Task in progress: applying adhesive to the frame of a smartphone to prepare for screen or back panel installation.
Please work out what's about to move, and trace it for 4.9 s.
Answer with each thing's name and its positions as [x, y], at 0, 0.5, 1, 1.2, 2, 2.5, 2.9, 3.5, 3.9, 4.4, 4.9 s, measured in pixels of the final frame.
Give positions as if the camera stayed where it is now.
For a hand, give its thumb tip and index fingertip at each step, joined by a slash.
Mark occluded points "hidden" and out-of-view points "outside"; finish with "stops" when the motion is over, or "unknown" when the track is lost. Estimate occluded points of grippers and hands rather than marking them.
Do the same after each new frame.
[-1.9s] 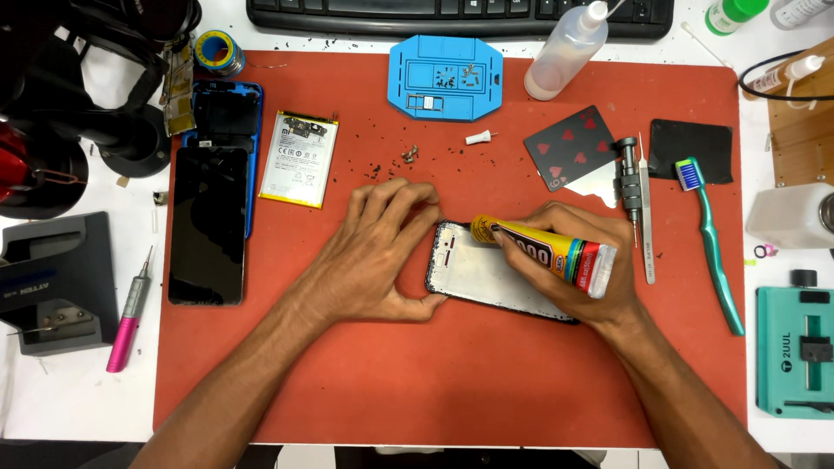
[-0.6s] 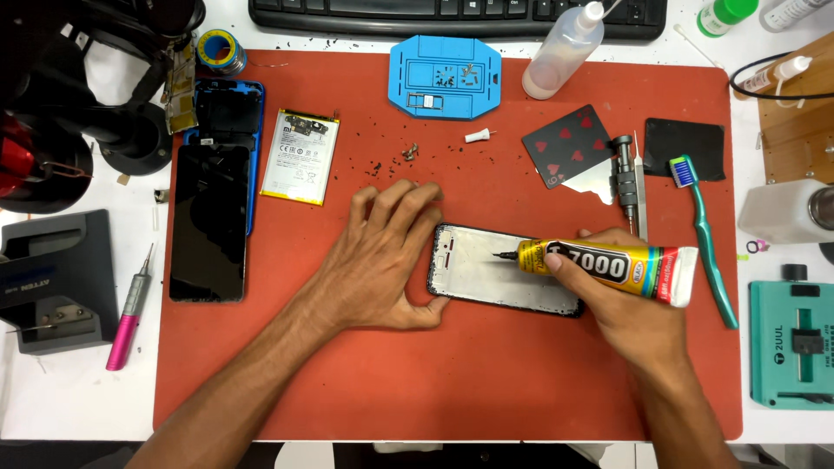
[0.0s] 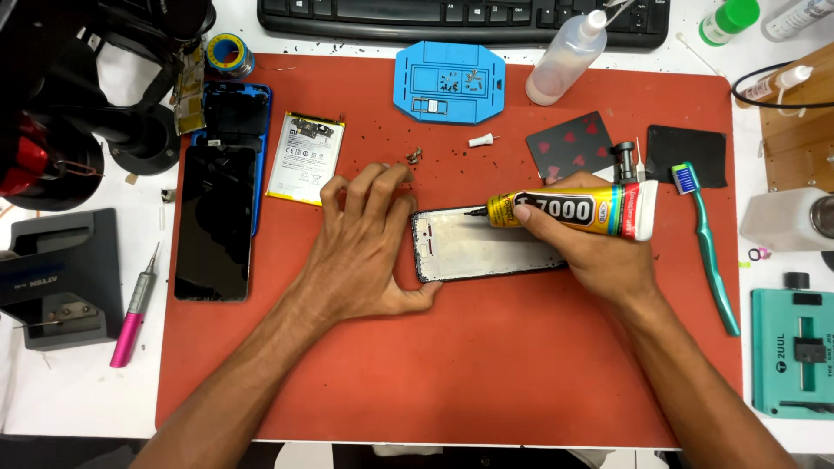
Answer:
yellow T-7000 glue tube: [572, 210] [523, 231] [514, 227] [518, 225] [520, 225] [526, 227] [526, 232] [530, 232] [534, 230] stops
left hand: [435, 289]/[407, 209] [440, 290]/[412, 208] [438, 286]/[412, 207] [438, 286]/[412, 208] [438, 287]/[411, 208] [436, 288]/[413, 207] [424, 289]/[412, 211] [423, 288]/[410, 211] [422, 288]/[411, 210] [416, 287]/[411, 209] [429, 289]/[412, 207]
right hand: [523, 206]/[536, 204] [476, 220]/[483, 208] [470, 215]/[477, 207] [471, 215]/[483, 208] [476, 216]/[483, 210] [481, 212]/[486, 208] [482, 216]/[485, 209] [485, 215]/[488, 210] [488, 215]/[490, 206] stops

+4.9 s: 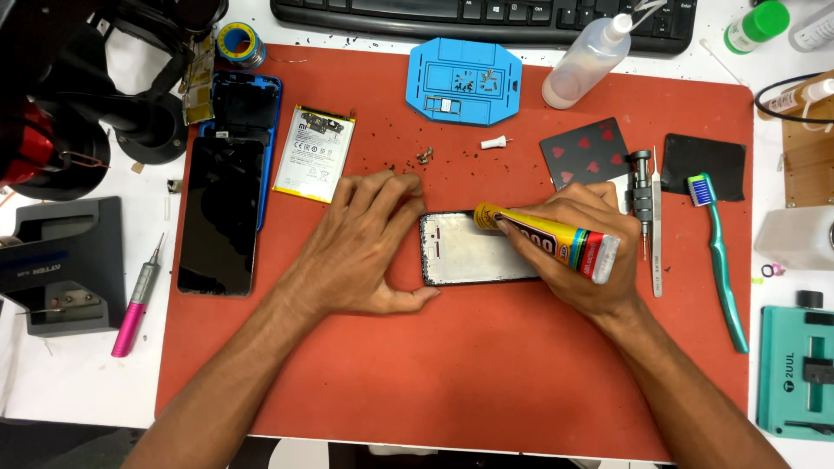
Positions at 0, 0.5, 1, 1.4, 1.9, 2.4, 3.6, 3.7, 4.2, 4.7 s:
yellow T-7000 glue tube: [549, 240] [553, 239] [560, 235] [564, 231] [568, 230] [569, 228] [577, 223] [577, 224] [582, 223] [588, 221]
right hand: [502, 217]/[506, 213] [507, 218]/[513, 212] [512, 215]/[515, 211] [515, 215]/[522, 206] [519, 214]/[527, 208] [519, 216]/[529, 209] [527, 211]/[540, 206] [526, 211]/[539, 206] [530, 208]/[544, 206] [533, 208]/[549, 208]

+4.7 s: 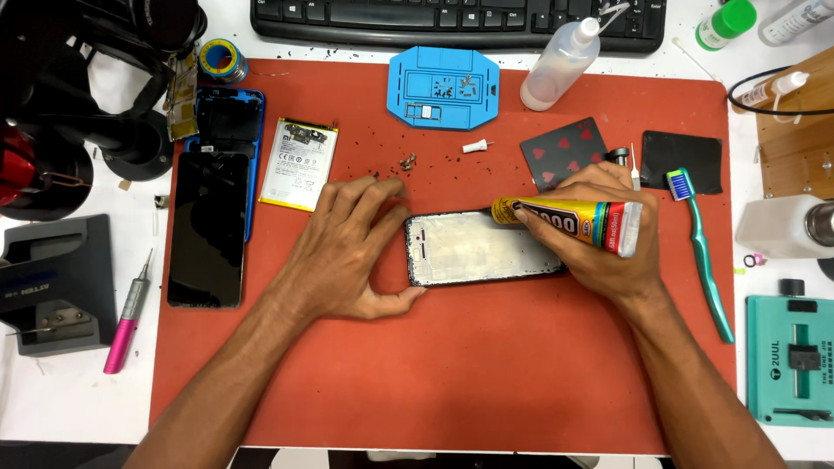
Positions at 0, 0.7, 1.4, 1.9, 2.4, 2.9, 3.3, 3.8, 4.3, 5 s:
yellow T-7000 glue tube: [568, 220] [573, 218] [578, 213] [581, 212] [587, 209] [591, 206] [593, 204] [597, 203] [602, 201] [605, 200]
right hand: [515, 209]/[531, 209] [527, 206]/[540, 203] [533, 202]/[547, 206] [535, 201]/[553, 212] [539, 199]/[557, 212] [543, 198]/[560, 206] [545, 197]/[562, 207] [550, 196]/[563, 199] [554, 196]/[567, 203] [556, 195]/[571, 202]

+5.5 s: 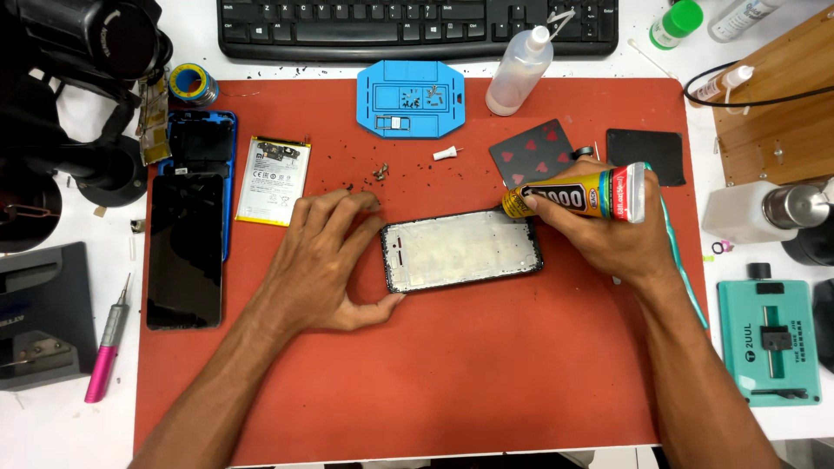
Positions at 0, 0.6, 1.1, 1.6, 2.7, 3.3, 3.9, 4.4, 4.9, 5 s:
yellow T-7000 glue tube: [575, 195] [583, 192] [587, 182] [592, 183] [567, 192] [569, 192] [571, 198] stops
phone frame with silver plate and black rim: [461, 249] [463, 250] [465, 249] [457, 248] [447, 257] stops
left hand: [402, 296]/[382, 221] [400, 297]/[382, 226] [400, 297]/[384, 230] [389, 298]/[375, 224] [380, 305]/[361, 241] stops
right hand: [528, 197]/[545, 209] [534, 195]/[546, 195] [539, 197]/[558, 189] [545, 199]/[552, 185] [518, 200]/[527, 200] [524, 197]/[546, 207] [525, 202]/[538, 204] [526, 204]/[541, 207] [528, 201]/[542, 201] [530, 201]/[546, 207]

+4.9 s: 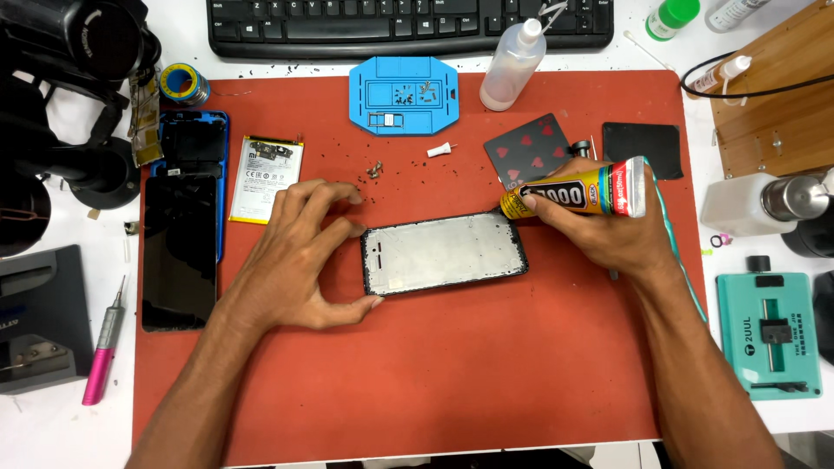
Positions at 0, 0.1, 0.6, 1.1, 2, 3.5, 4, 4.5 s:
yellow T-7000 glue tube: [573, 193] [573, 192] [577, 192] [582, 191] [587, 189] [591, 197] stops
right hand: [525, 196]/[538, 196] [526, 196]/[543, 202] [529, 197]/[542, 193] [535, 197]/[553, 194] [539, 195]/[558, 192] [543, 200]/[564, 192] stops

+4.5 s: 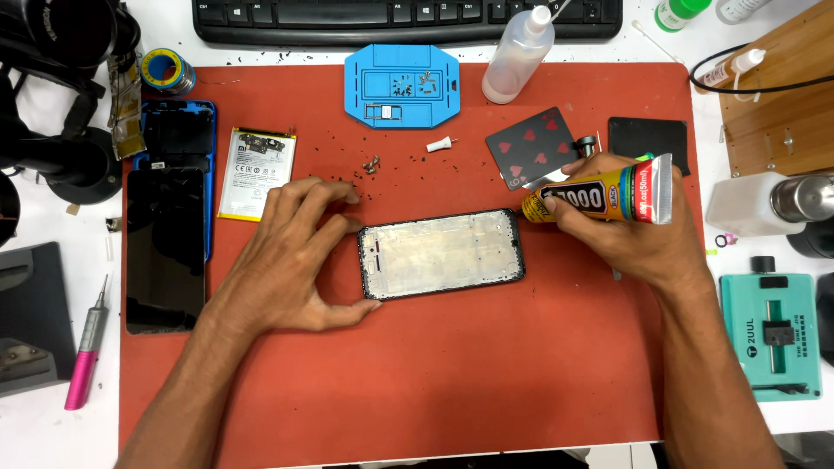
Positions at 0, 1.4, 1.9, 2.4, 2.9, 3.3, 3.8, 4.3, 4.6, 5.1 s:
yellow T-7000 glue tube: [598, 194] [602, 198] [601, 200] [599, 203] [599, 205] [596, 206] [612, 191] [580, 176] [569, 177] [572, 175]
left hand: [376, 306]/[352, 231] [376, 306]/[352, 230] [376, 306]/[352, 230] [375, 306]/[351, 230] [376, 306]/[352, 230] [374, 305]/[352, 231] [375, 306]/[354, 229] [379, 333]/[358, 229] [368, 343]/[358, 232] [286, 361]/[349, 254]
right hand: [548, 200]/[567, 187] [550, 205]/[575, 205] [550, 207]/[575, 205] [550, 211]/[577, 214] [548, 214]/[576, 219] [548, 210]/[578, 219] [555, 190]/[572, 194] [540, 176]/[547, 171] stops

